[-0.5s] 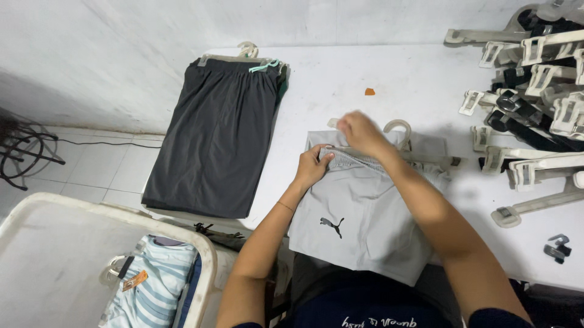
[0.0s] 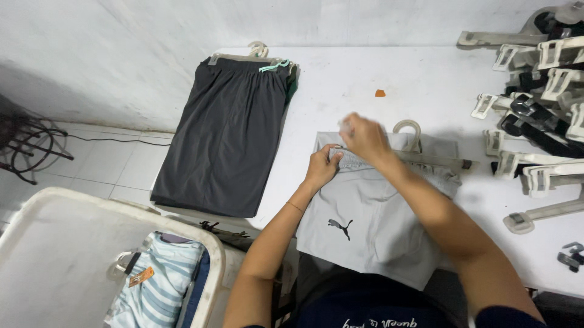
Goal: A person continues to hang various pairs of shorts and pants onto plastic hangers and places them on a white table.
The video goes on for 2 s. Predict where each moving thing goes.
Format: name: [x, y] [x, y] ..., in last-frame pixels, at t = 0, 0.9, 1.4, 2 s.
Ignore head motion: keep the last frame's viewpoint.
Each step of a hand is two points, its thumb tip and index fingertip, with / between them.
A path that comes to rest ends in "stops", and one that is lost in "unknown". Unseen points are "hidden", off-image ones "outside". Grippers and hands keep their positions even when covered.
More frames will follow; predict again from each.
translucent white plastic hanger: [409, 152] [403, 152] [401, 146] [395, 147]
right hand: [343, 134]/[347, 122] [433, 187]/[437, 175] [448, 156]/[453, 155] [448, 161]/[460, 158]

